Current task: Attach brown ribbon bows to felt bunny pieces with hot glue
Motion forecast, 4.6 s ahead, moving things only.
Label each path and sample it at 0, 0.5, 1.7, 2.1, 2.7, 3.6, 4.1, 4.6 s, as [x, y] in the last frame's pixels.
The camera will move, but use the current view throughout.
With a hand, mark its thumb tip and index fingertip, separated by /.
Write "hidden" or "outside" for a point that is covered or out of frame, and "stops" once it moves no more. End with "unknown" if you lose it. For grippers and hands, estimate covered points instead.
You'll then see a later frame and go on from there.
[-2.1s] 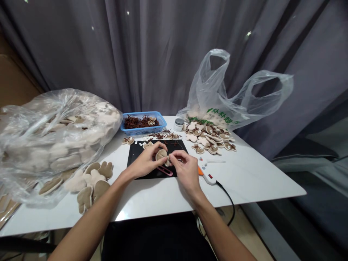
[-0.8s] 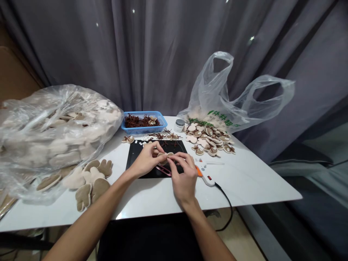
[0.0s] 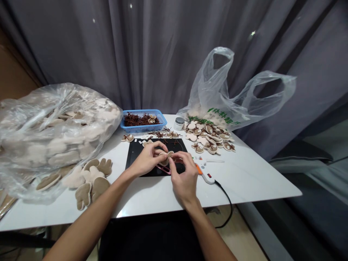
small tan felt bunny: [165, 158] [166, 160] [166, 160] [167, 162] [164, 165] [166, 167] [168, 173] [171, 175]
left hand: [173, 155]/[166, 153] [173, 156]/[168, 154] [174, 157]/[170, 153] [173, 158]/[170, 151] [171, 158]/[168, 150] [174, 161]/[170, 153] [178, 169]/[173, 157] [180, 170]/[175, 159]
right hand: [172, 158]/[170, 158] [173, 159]/[167, 159] [170, 158]/[169, 155] [168, 161]/[169, 159] [166, 162]/[169, 162] [167, 166]/[169, 163] [170, 174]/[171, 170] [172, 175]/[174, 170]

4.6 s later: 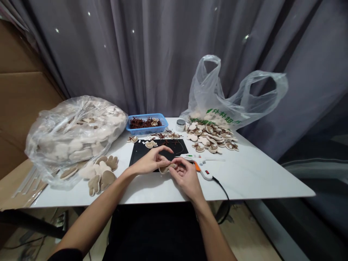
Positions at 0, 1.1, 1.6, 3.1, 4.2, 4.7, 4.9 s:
small tan felt bunny: [166, 168] [171, 174] [171, 177] [166, 175] stops
white and orange hot glue gun: [198, 165] [198, 165] [197, 161] [190, 172] stops
left hand: [173, 163]/[172, 155] [168, 170]/[172, 162] [167, 192]/[173, 178] [168, 200]/[171, 183] stops
right hand: [168, 168]/[170, 165] [170, 176]/[169, 174] [199, 164]/[208, 164] [192, 182]/[196, 175] stops

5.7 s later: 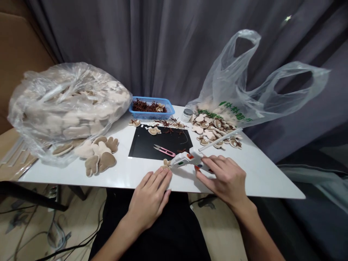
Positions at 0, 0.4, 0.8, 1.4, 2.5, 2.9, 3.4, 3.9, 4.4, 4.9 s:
white and orange hot glue gun: [191, 158] [192, 162] [200, 150] [194, 151] [198, 151] [197, 151] [197, 161] [195, 164] stops
left hand: [169, 188]/[173, 172] [170, 189]/[173, 172] [168, 189]/[172, 172] [160, 185]/[169, 172] [168, 186]/[174, 169] stops
right hand: [198, 164]/[199, 160] [199, 164]/[200, 162] [198, 161]/[206, 156] [194, 150]/[199, 148] [196, 156]/[206, 157] [195, 158]/[204, 159] [196, 170]/[202, 172] [196, 174]/[202, 170] stops

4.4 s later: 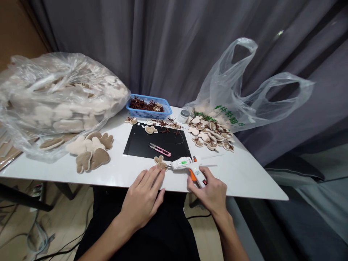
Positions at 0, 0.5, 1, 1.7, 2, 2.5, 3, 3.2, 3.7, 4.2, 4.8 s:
white and orange hot glue gun: [190, 165] [190, 165] [191, 165] [192, 164] [194, 163] [194, 164] [193, 166] [192, 165] [196, 164] [198, 153] [189, 156]
left hand: [162, 187]/[165, 171] [163, 187]/[166, 171] [162, 186]/[166, 171] [162, 185]/[166, 170] [162, 184]/[168, 168] [162, 184]/[168, 168] [161, 185]/[166, 170] [160, 185]/[165, 170] [161, 185]/[166, 170] [157, 184]/[164, 169] [155, 185]/[160, 173]
right hand: [190, 174]/[196, 171] [192, 174]/[196, 170] [193, 175]/[196, 170] [193, 175]/[195, 169] [193, 174]/[195, 168] [194, 175]/[195, 169] [193, 174]/[195, 169] [193, 174]/[195, 168] [197, 171]/[199, 171] [199, 157]/[204, 160] [168, 134]/[166, 134]

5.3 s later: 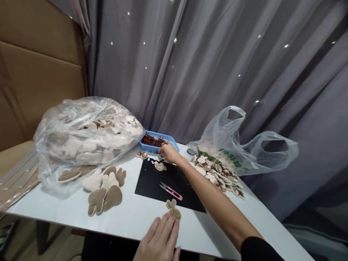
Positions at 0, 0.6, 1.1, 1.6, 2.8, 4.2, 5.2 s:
small tan felt bunny: [173, 210] [174, 209] [177, 210] [180, 208] stops
brown ribbon bow: hidden [163, 159] [177, 177] [189, 194] [188, 194] [182, 204] [181, 206]
pink thread snips: [171, 191] [171, 191] [171, 191] [174, 188] [175, 185] [179, 186] [179, 186]
left hand: [178, 240]/[179, 220] [180, 238]/[180, 222] [180, 244]/[184, 221] [180, 240]/[186, 219] stops
right hand: [156, 155]/[158, 154] [163, 160]/[162, 161] [178, 178]/[175, 177] [188, 192]/[187, 195] [187, 193]/[185, 194] [185, 201]/[180, 206] [183, 203]/[180, 206]

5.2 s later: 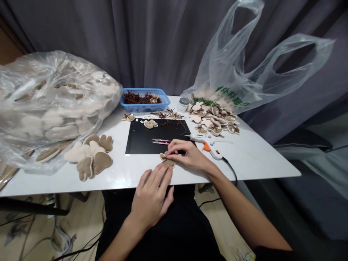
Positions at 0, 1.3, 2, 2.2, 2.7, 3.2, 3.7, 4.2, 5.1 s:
right hand: [166, 155]/[165, 158] [166, 155]/[166, 158] [165, 157]/[165, 161] [171, 148]/[170, 152] [172, 156]/[167, 153] [171, 155]/[168, 153] [170, 156]/[168, 153] [169, 157]/[167, 152] [172, 158]/[167, 156]

